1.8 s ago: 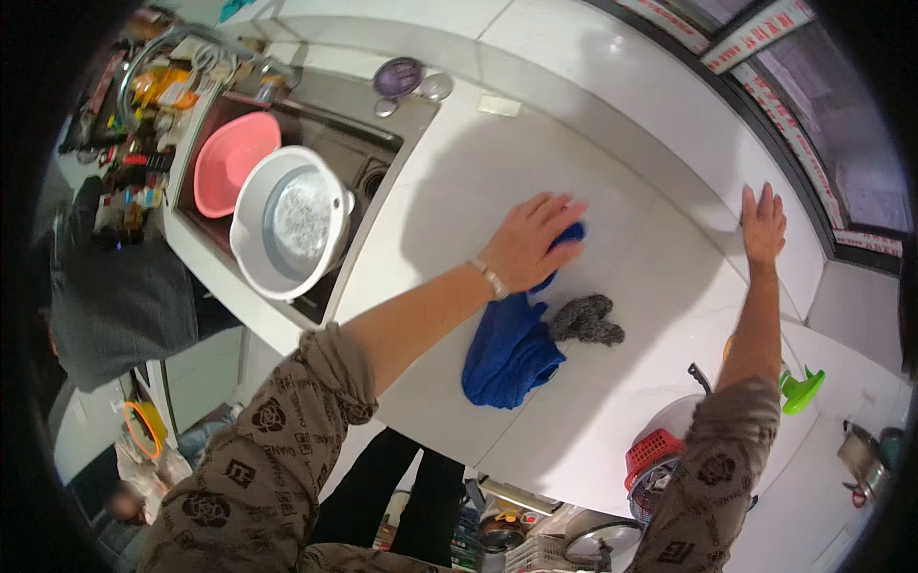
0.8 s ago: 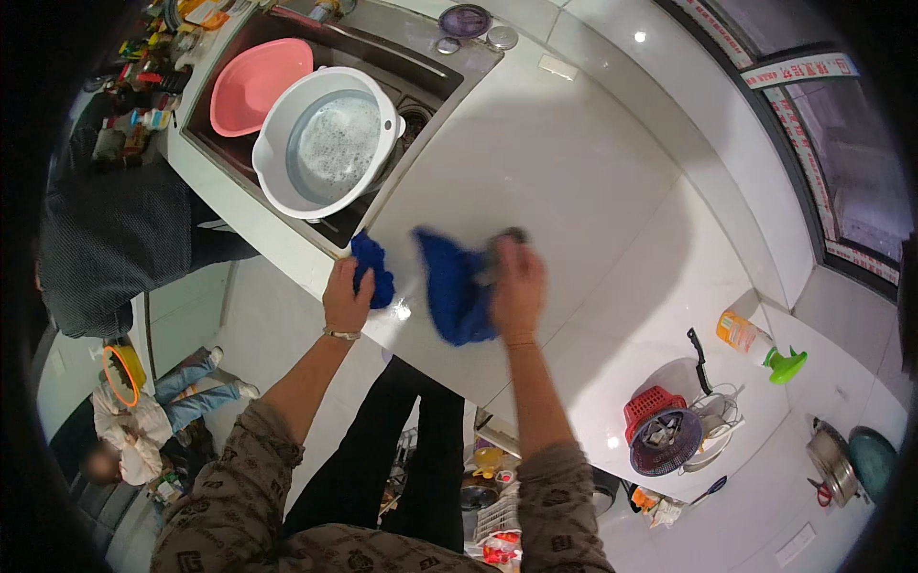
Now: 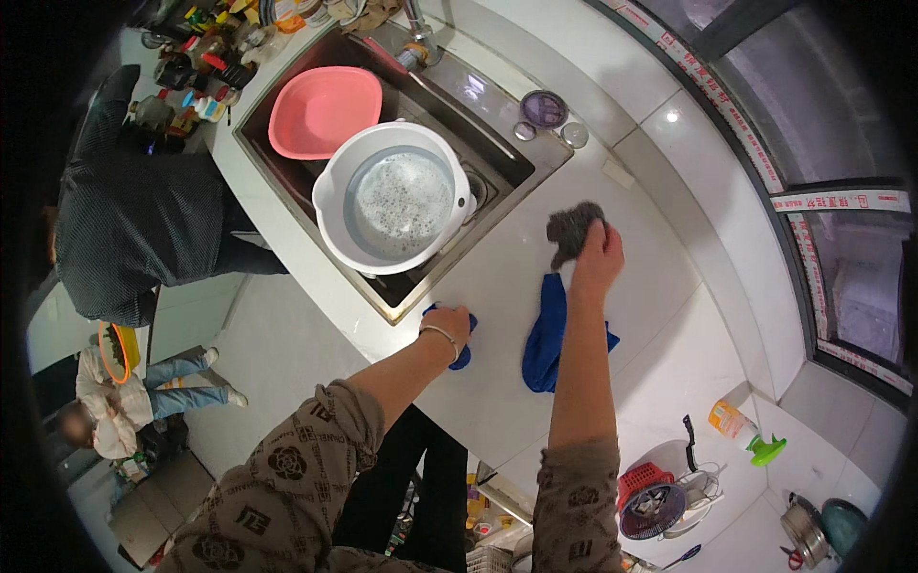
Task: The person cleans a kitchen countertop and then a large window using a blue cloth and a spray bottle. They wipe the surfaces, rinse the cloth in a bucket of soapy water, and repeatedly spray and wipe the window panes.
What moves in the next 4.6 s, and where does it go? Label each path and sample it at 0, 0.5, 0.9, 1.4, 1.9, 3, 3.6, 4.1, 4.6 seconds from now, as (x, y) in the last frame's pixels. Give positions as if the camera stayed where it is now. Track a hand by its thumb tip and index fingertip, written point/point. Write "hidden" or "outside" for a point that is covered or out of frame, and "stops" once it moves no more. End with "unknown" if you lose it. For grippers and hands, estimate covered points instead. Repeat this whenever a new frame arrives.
small blue cloth: (458, 344) (453, 337) (448, 341) (451, 336) (452, 340) (359, 392) (344, 397) (443, 336) (483, 270)
large blue cloth: (556, 341) (565, 340) (710, 349) (705, 318) (622, 226) (460, 358) (356, 302) (499, 268) (516, 244)
steel wool scourer: (574, 231) (584, 147) stops
left hand: (468, 337)/(453, 321) (465, 331)/(452, 314) (461, 340)/(448, 318) (465, 335)/(449, 314) (467, 338)/(453, 318) (347, 386)/(338, 385) (331, 388)/(325, 386) (442, 322)/(428, 317) (501, 270)/(517, 244)
right hand: (597, 223)/(599, 220) (559, 359)/(570, 337) (717, 338)/(722, 343) (721, 331)/(714, 325) (613, 229)/(625, 210) (464, 393)/(475, 363) (360, 334)/(363, 306) (478, 296)/(499, 270) (615, 194)/(627, 184)

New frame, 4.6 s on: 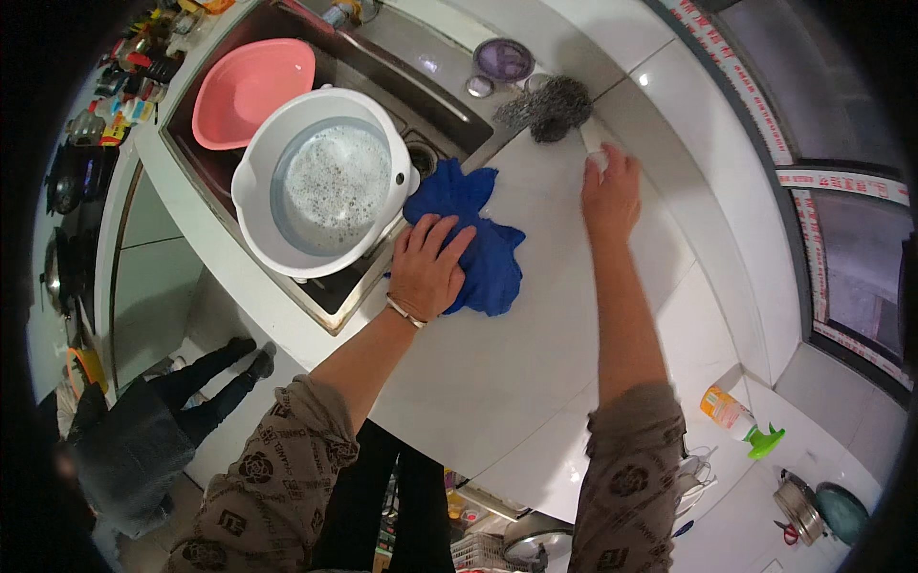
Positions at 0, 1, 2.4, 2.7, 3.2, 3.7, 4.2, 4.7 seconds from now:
small blue cloth: (430, 265) (427, 261) (438, 276) (449, 258) (454, 272) (443, 274) (429, 308) (329, 405)
large blue cloth: (470, 236) (470, 236) (470, 236) (470, 236) (470, 236) (459, 211) (647, 244) (380, 375)
steel wool scourer: (549, 107) (549, 107) (602, 158) (293, 154) (521, 47) (526, 78) stops
small white rectangular piece: (595, 155) (617, 218) hidden hidden hidden hidden hidden hidden
left hand: (453, 263)/(470, 230) (447, 259)/(463, 229) (457, 268)/(472, 238) (472, 275)/(477, 235) (465, 265)/(479, 238) (453, 253)/(465, 223) (433, 295)/(442, 283) (303, 384)/(314, 377)
right hand: (591, 163)/(604, 151) (638, 226)/(627, 202) (592, 136)/(610, 149) (295, 164)/(312, 134) (511, 54)/(537, 28) (467, 242)/(470, 213) (611, 228)/(643, 222) (369, 386)/(354, 368)

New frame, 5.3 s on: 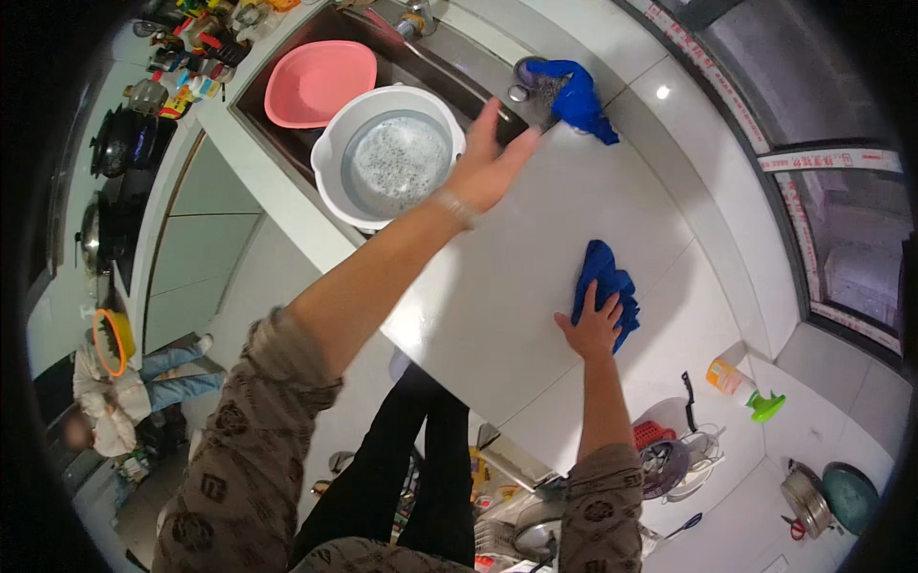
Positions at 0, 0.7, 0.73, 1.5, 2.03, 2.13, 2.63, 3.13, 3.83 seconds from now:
large blue cloth: (605, 294) (460, 311) (437, 318) (587, 337) (586, 337) (579, 334) (591, 331) (724, 160) (697, 165)
left hand: (514, 135)/(475, 111) (378, 497)/(372, 468) (378, 499)/(373, 469) (352, 506)/(346, 481) outside outside (731, 419)/(746, 374) (754, 376)/(760, 341) (629, 228)/(622, 208)
right hand: (555, 317)/(592, 282) (453, 329)/(453, 304) (430, 336)/(428, 313) (543, 368)/(562, 337) (539, 371)/(559, 335) (536, 371)/(555, 335) (553, 363)/(571, 340) (705, 179)/(723, 167) (688, 190)/(693, 170)

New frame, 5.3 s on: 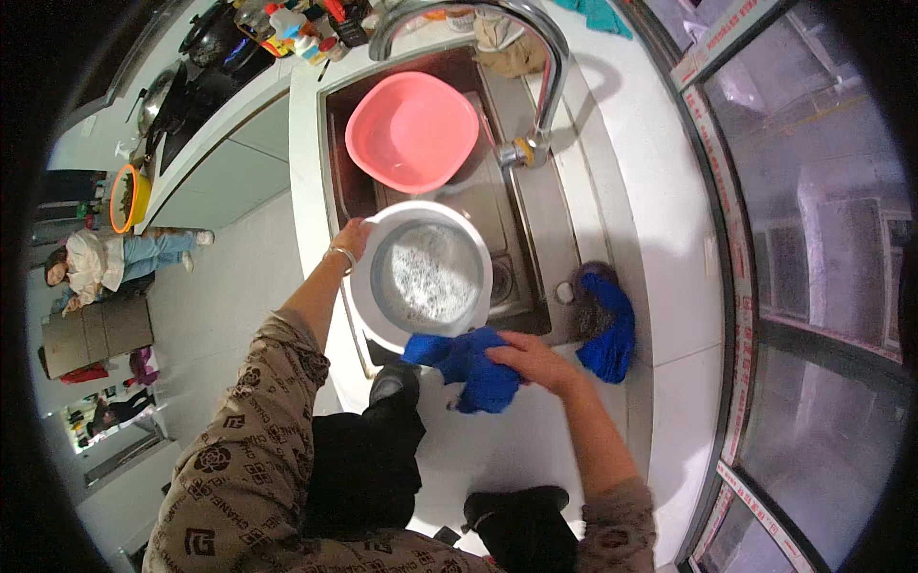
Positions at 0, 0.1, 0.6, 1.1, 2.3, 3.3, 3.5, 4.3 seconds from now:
large blue cloth: (470, 367) (469, 355) (539, 325) (467, 276) (466, 289) (445, 278) (466, 265) (453, 303)
white plastic basin: (420, 276) (437, 275) (474, 280) stops
left hand: (370, 237)/(368, 221) (391, 228)/(384, 219) (409, 261)/(404, 248) (459, 257)/(474, 257) (453, 277)/(458, 262) (416, 231)/(457, 234) (428, 225)/(472, 235) (447, 270)/(491, 293)
right hand: (493, 353)/(489, 347) (488, 337)/(486, 334) (550, 297)/(550, 298) (530, 263)/(521, 264) (511, 276)/(507, 282) (456, 308)/(460, 269) (469, 288)/(475, 256) (490, 273)/(499, 241)

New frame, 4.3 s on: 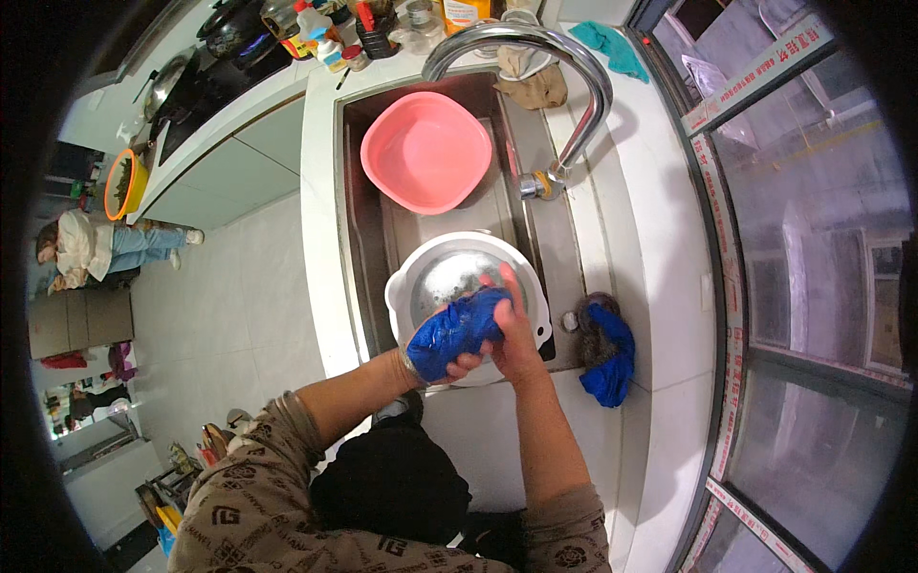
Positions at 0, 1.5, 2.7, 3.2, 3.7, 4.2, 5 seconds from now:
large blue cloth: (456, 331) (496, 308) hidden (543, 328) (716, 430) hidden hidden
left hand: (449, 298)/(492, 321) (487, 298)/(483, 280) (473, 389)/(484, 387) (513, 376)/(532, 379) (672, 290)/(659, 365) unknown
right hand: (498, 303)/(499, 270) (521, 298)/(509, 293) (437, 322)/(439, 317) (547, 281)/(519, 289) (767, 452)/(755, 431) unknown

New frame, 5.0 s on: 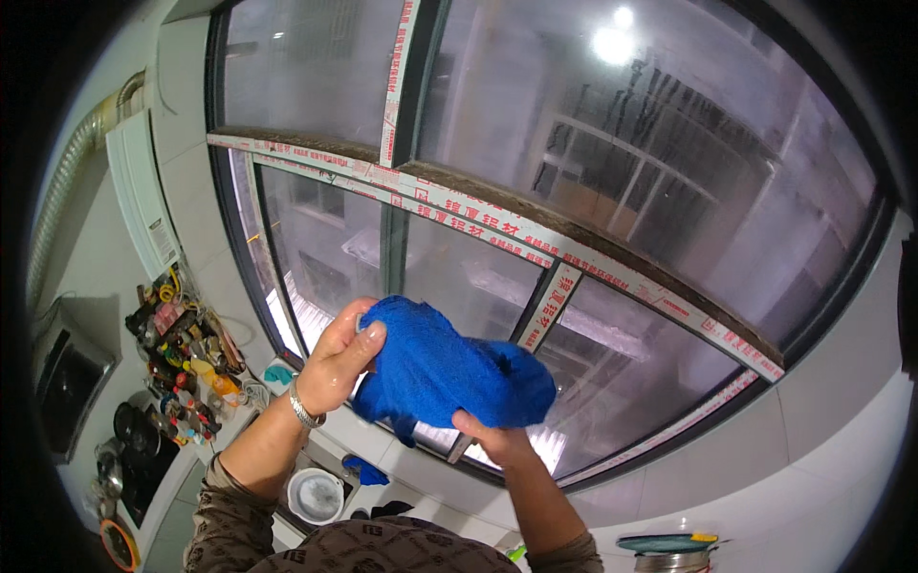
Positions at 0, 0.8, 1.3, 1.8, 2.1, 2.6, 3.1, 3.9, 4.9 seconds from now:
large blue cloth: (442, 372) (420, 385) (801, 264) (594, 80) (831, 226) (812, 101) (870, 165) outside hidden
left hand: (377, 327)/(391, 316) (522, 536)/(559, 513) (416, 89)/(395, 45) (401, 95)/(398, 59) (405, 92)/(401, 57) (406, 95)/(400, 59) (403, 98)/(399, 58) (423, 99)/(425, 65) (399, 101)/(398, 58)
right hand: (449, 416)/(459, 363) (459, 395)/(440, 385) (782, 182)/(814, 200) (598, 50)/(608, 27) (859, 206)/(862, 216) (791, 44)/(801, 46) (858, 141)/(865, 149) outside unknown

